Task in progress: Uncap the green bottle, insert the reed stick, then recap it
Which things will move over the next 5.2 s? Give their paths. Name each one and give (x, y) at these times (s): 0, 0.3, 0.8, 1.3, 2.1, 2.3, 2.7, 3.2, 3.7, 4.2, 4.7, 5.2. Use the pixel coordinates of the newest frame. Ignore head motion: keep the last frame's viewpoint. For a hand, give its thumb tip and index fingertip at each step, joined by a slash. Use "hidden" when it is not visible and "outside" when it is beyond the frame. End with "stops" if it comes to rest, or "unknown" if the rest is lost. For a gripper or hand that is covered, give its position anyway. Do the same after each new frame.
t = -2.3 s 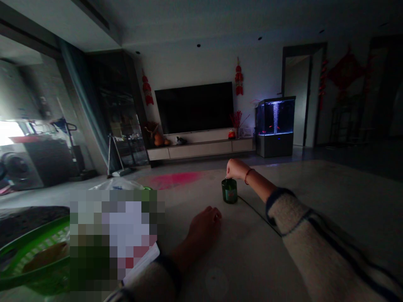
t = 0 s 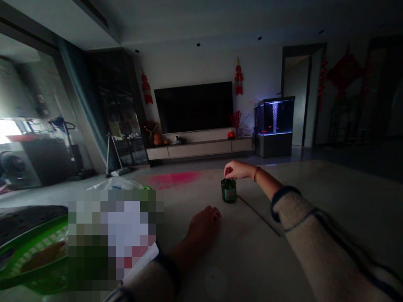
green bottle cap: hidden hidden hidden hidden (275, 193) (275, 193) (238, 173) (222, 172) (228, 174) stops
short white reed stick: hidden hidden (227, 174) (226, 176) (251, 212) stops
right hand: (227, 178)/(224, 179) (228, 177)/(223, 178) (228, 172)/(223, 171) (227, 176)/(225, 176) (248, 163)/(249, 162) (264, 188)/(271, 187) (238, 175)/(241, 170) (223, 177)/(229, 173) (231, 180)/(224, 170) (227, 173)/(227, 169) (227, 167)/(229, 169) (227, 164)/(229, 166)

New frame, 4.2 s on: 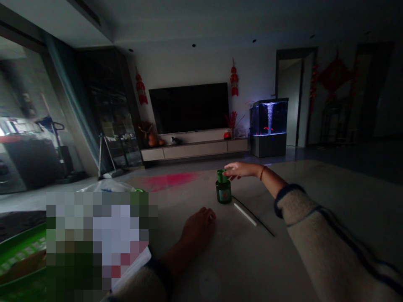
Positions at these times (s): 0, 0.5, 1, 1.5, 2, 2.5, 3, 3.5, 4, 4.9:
green glass bottle: (224, 192) (224, 192) (224, 192) (224, 192) (224, 192) (224, 192) (228, 193) (221, 202) (224, 201) (224, 201)
left hand: (212, 220)/(215, 221) (212, 220)/(214, 222) (212, 219)/(215, 221) (212, 220)/(215, 221) (212, 220)/(215, 221) (212, 221)/(215, 222) (213, 219)/(214, 222) (210, 219)/(212, 215) (222, 214)/(214, 207) (218, 228)/(219, 232)
right hand: (222, 174)/(222, 171) (221, 168)/(224, 170) (222, 165)/(224, 167) (216, 171)/(219, 162) (221, 166)/(223, 164) (220, 167)/(222, 161) (224, 187)/(222, 175) (224, 195)/(212, 182) (245, 210)/(243, 208) (243, 209)/(243, 215)

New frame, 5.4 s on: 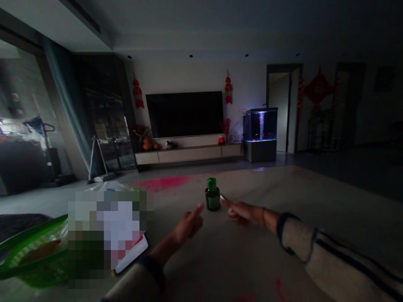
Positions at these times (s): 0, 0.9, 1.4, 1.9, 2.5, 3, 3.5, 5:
green glass bottle: (213, 199) (213, 200) (213, 200) (213, 200) (210, 187) (198, 201) (195, 205) (204, 211)
green bottle cap: (212, 184) (212, 185) (212, 182) (214, 184) (215, 168) (203, 179) (198, 183) (212, 191)
left hand: (204, 211)/(193, 232) (200, 208)/(198, 223) (202, 209)/(199, 224) (201, 209)/(199, 224) (204, 212)/(198, 206) (206, 211)/(184, 194) (206, 210)/(197, 204) (214, 218)/(204, 207)
right hand: (226, 199)/(237, 218) (208, 196)/(212, 181) (203, 185)/(209, 179) (207, 187)/(210, 188) (206, 171)/(207, 173) (192, 182)/(197, 185) (186, 186)/(192, 180) (219, 198)/(206, 183)

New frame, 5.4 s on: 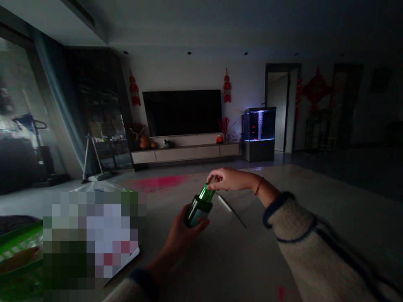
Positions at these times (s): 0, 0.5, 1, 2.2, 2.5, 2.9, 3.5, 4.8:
green bottle cap: (207, 193) (208, 192) (210, 193) (213, 197) (213, 196) (214, 198) (215, 192) (224, 187)
left hand: (208, 220)/(199, 208) (208, 220)/(200, 208) (209, 222)/(200, 208) (210, 227)/(202, 210) (211, 228)/(202, 210) (212, 230)/(203, 210) (212, 229)/(203, 210) (207, 231)/(196, 207)
right hand: (208, 189)/(208, 186) (206, 183)/(212, 181) (214, 192)/(208, 187) (219, 201)/(208, 190) (208, 200)/(208, 191) (214, 209)/(208, 195) (219, 203)/(210, 193) (225, 196)/(220, 187)

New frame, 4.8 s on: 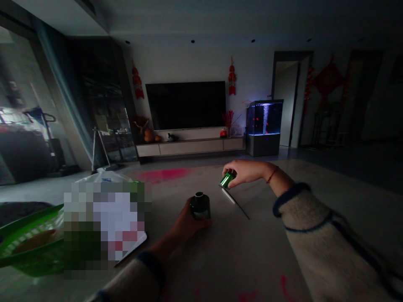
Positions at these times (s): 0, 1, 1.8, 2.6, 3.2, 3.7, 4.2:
green bottle cap: (227, 179) (219, 196) (218, 201) (252, 190) (259, 191) stops
left hand: (211, 221)/(199, 198) (207, 204)/(208, 200) (211, 212)/(214, 206) (204, 206)/(206, 197) (204, 211)/(194, 188) (206, 214)/(197, 194) (207, 214)/(198, 195)
right hand: (229, 188)/(224, 179) (219, 198)/(213, 194) (223, 216)/(211, 202) (251, 193)/(249, 188) (258, 197)/(256, 191) (231, 193)/(233, 195) (232, 201)/(233, 202)

